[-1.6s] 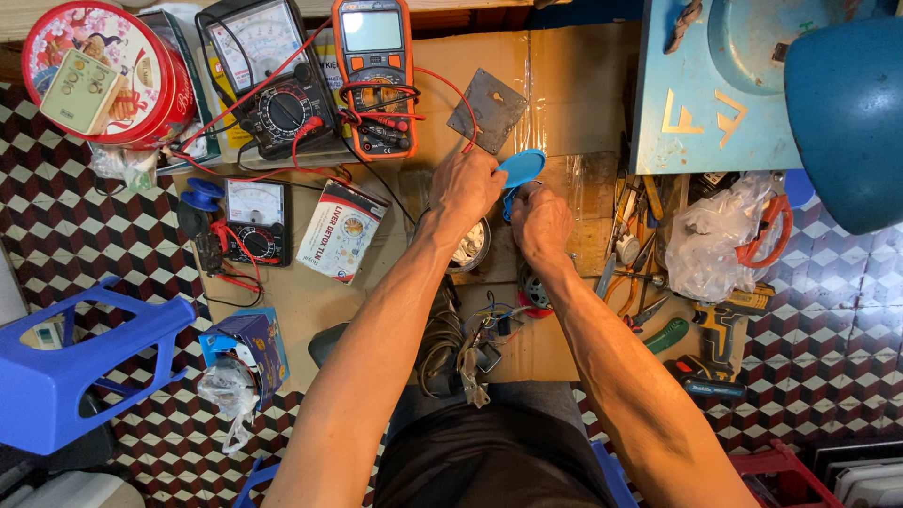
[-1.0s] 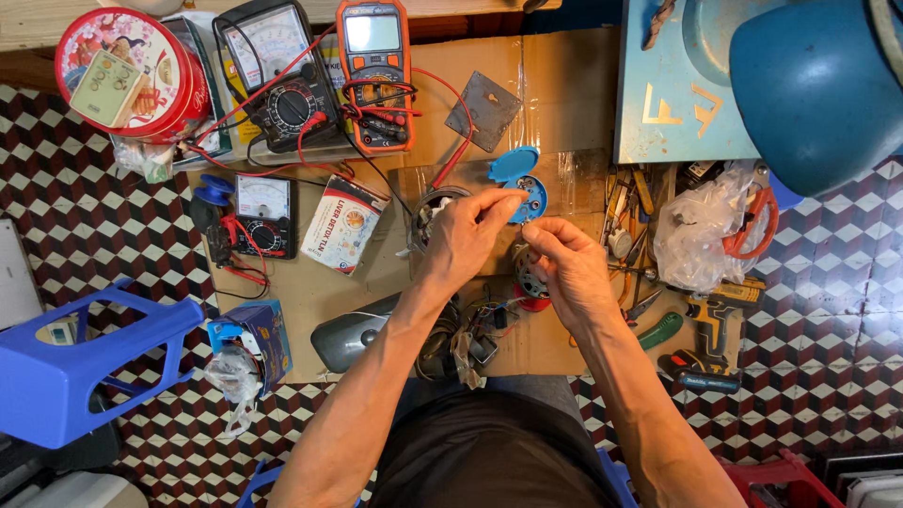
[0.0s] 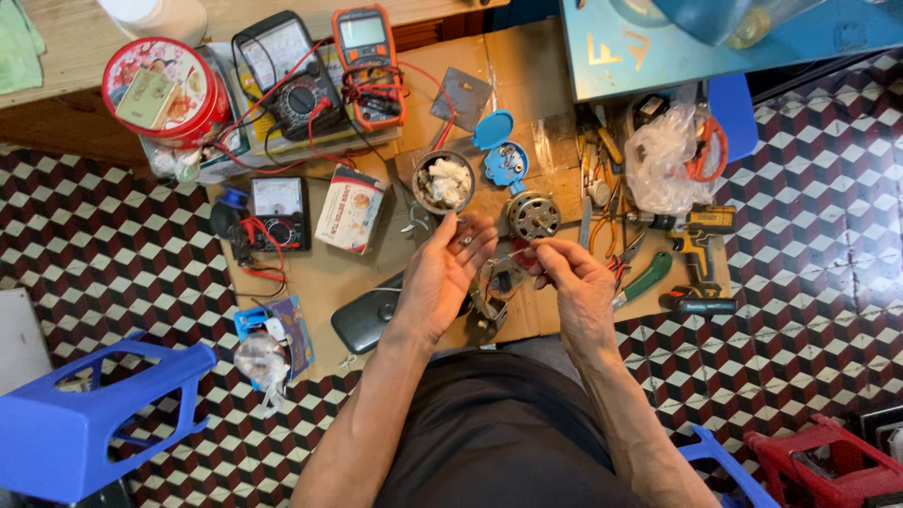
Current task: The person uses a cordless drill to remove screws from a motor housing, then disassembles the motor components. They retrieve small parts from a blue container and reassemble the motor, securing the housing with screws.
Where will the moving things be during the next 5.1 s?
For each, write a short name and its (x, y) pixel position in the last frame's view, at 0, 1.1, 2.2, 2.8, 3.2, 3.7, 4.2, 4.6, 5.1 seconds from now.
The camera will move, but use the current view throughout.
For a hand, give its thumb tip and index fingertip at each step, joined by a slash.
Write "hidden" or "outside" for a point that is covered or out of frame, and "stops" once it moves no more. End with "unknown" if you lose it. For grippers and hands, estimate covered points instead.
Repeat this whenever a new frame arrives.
round metal electric motor: (535, 217) (535, 217) (535, 217) (535, 217) (535, 217) (516, 209) (499, 202) (492, 238) (471, 268)
left hand: (447, 217)/(473, 220) (553, 246)/(574, 248) (542, 155)/(551, 150) (473, 261)/(465, 249) (394, 315)/(387, 306) (379, 344)/(375, 334) (408, 318)/(406, 307) (434, 282)/(432, 271) (438, 278)/(440, 265)
right hand: (545, 250)/(532, 242) (568, 279)/(575, 271) (557, 159)/(557, 163) (638, 28)/(636, 33) (619, 120)/(612, 118) (510, 235)/(529, 173) (499, 221)/(505, 168) (503, 257)/(503, 189) (492, 289)/(484, 222)

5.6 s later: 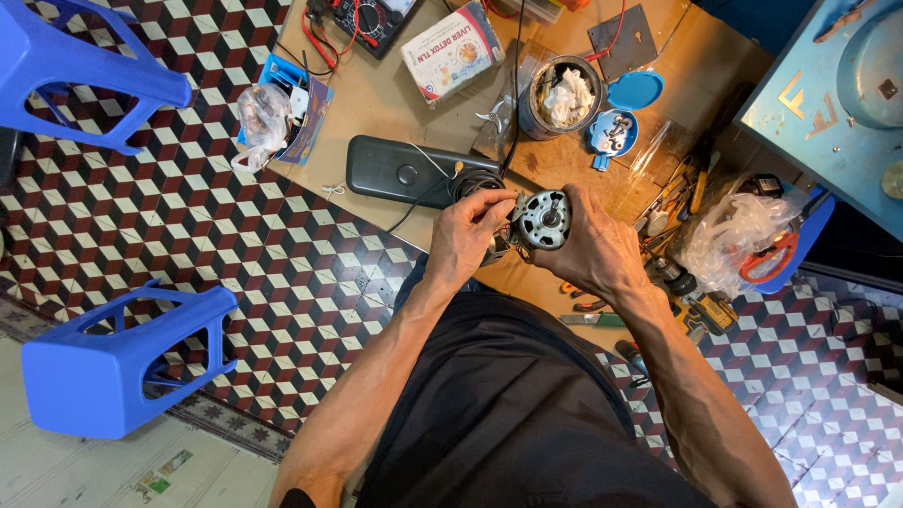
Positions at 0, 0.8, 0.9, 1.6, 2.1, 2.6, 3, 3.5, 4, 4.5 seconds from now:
round metal electric motor: (543, 220) (550, 214) (550, 214) (557, 220) (554, 223) (556, 225) (557, 227) stops
left hand: (508, 204)/(513, 198) (517, 207)/(516, 198) (517, 207)/(516, 198) (516, 214)/(516, 202) (512, 210)/(512, 203) (518, 214)/(515, 204) (514, 213)/(512, 206) (516, 218)/(515, 210) stops
right hand: (533, 255)/(568, 191) (537, 252)/(567, 187) (538, 253)/(566, 189) (537, 253)/(566, 196) (538, 257)/(563, 203) (535, 259)/(562, 200) (530, 260)/(564, 208) stops

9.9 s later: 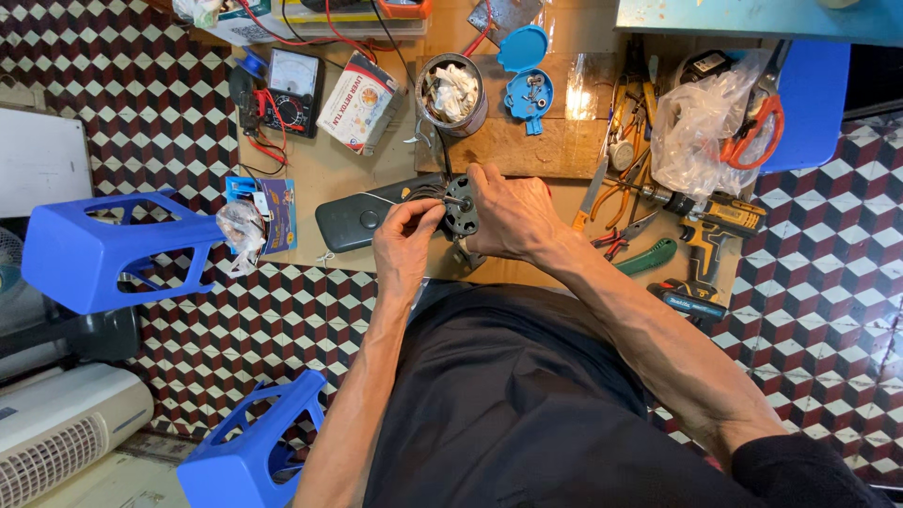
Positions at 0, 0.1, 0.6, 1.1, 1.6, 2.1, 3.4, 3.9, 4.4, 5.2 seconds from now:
round metal electric motor: (461, 206) (463, 205) (464, 202) (463, 197) (463, 194) (465, 194) (465, 195) (464, 196) (464, 194) (462, 184)
left hand: (439, 211)/(439, 204) (440, 210)/(439, 201) (444, 205)/(442, 195) (444, 199)/(440, 192) (444, 203)/(441, 188) (447, 198)/(439, 192) (448, 206)/(443, 189) (438, 198)/(437, 190) (436, 197)/(432, 191) (433, 191)/(432, 180)
right hand: (471, 242)/(482, 179) (469, 244)/(483, 180) (470, 241)/(483, 172) (473, 230)/(481, 170) (471, 230)/(479, 165) (472, 231)/(479, 164) (473, 232)/(480, 165) (472, 233)/(480, 164) (472, 233)/(480, 163) (462, 220)/(468, 153)

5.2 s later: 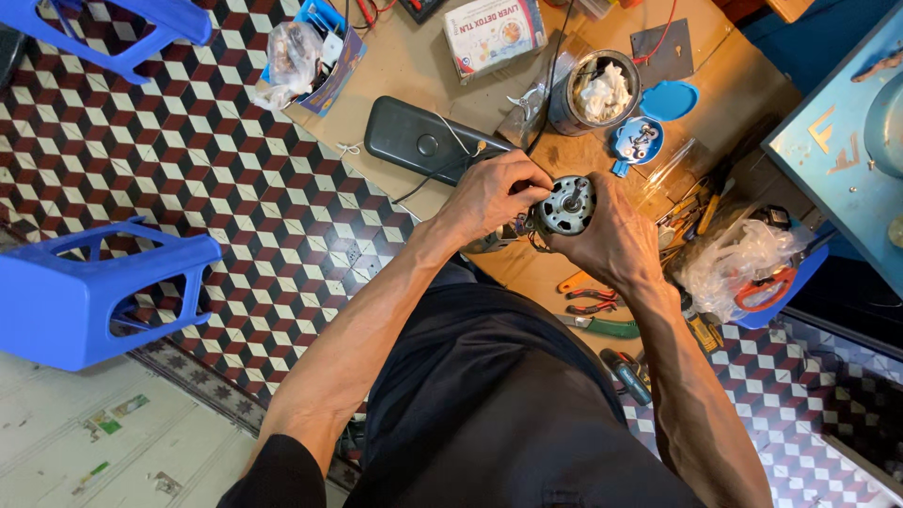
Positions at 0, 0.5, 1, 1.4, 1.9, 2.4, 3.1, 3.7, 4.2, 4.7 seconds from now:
left hand: (544, 196)/(545, 184) (545, 187)/(539, 179) (502, 228)/(510, 224) (524, 223)/(534, 222) (523, 223)/(531, 221) (535, 226)/(539, 232) (535, 221)/(541, 230) (535, 221)/(539, 221) (536, 224)/(538, 224) (526, 224)/(531, 231)
right hand: (549, 237)/(588, 183) (552, 235)/(598, 177) (561, 240)/(598, 185) (562, 237)/(598, 175) (557, 236)/(600, 174) (559, 239)/(605, 171) (551, 234)/(602, 169) (549, 239)/(596, 182) stops

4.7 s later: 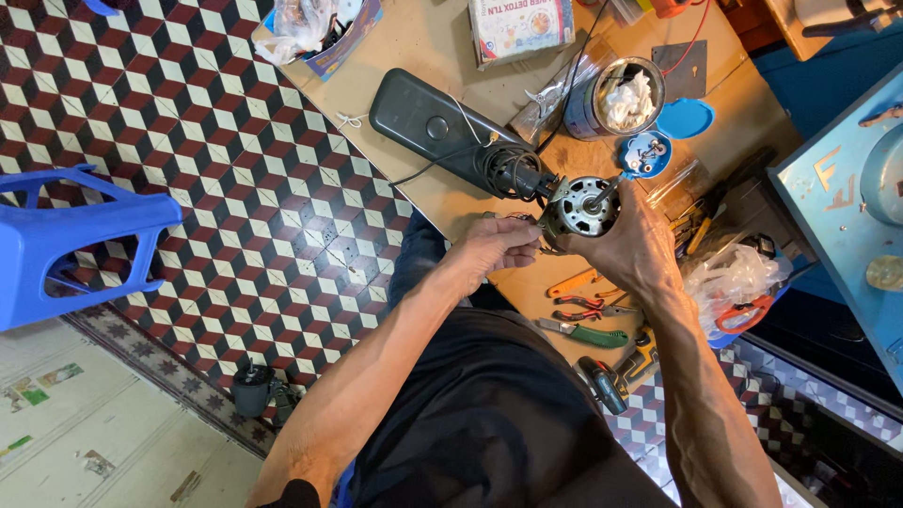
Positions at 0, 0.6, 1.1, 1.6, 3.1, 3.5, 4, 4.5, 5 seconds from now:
round metal electric motor: (586, 207) (584, 209) (581, 216) (578, 220) (572, 248) (568, 249) (566, 248) (585, 233) (608, 212)
left hand: (534, 229)/(535, 237) (529, 230)/(532, 232) (501, 219)/(500, 211) (501, 206)/(512, 192) (583, 181)/(588, 172) (602, 201)/(612, 189) (606, 198)/(608, 193) (492, 185)/(482, 237) (515, 282)/(513, 277)
right hand: (560, 241)/(606, 199) (560, 241)/(600, 205) (555, 247)/(603, 204) (555, 252)/(598, 211) (554, 274)/(605, 232) (547, 277)/(602, 235) (543, 279)/(600, 237) (564, 258)/(611, 219) (581, 246)/(623, 199)

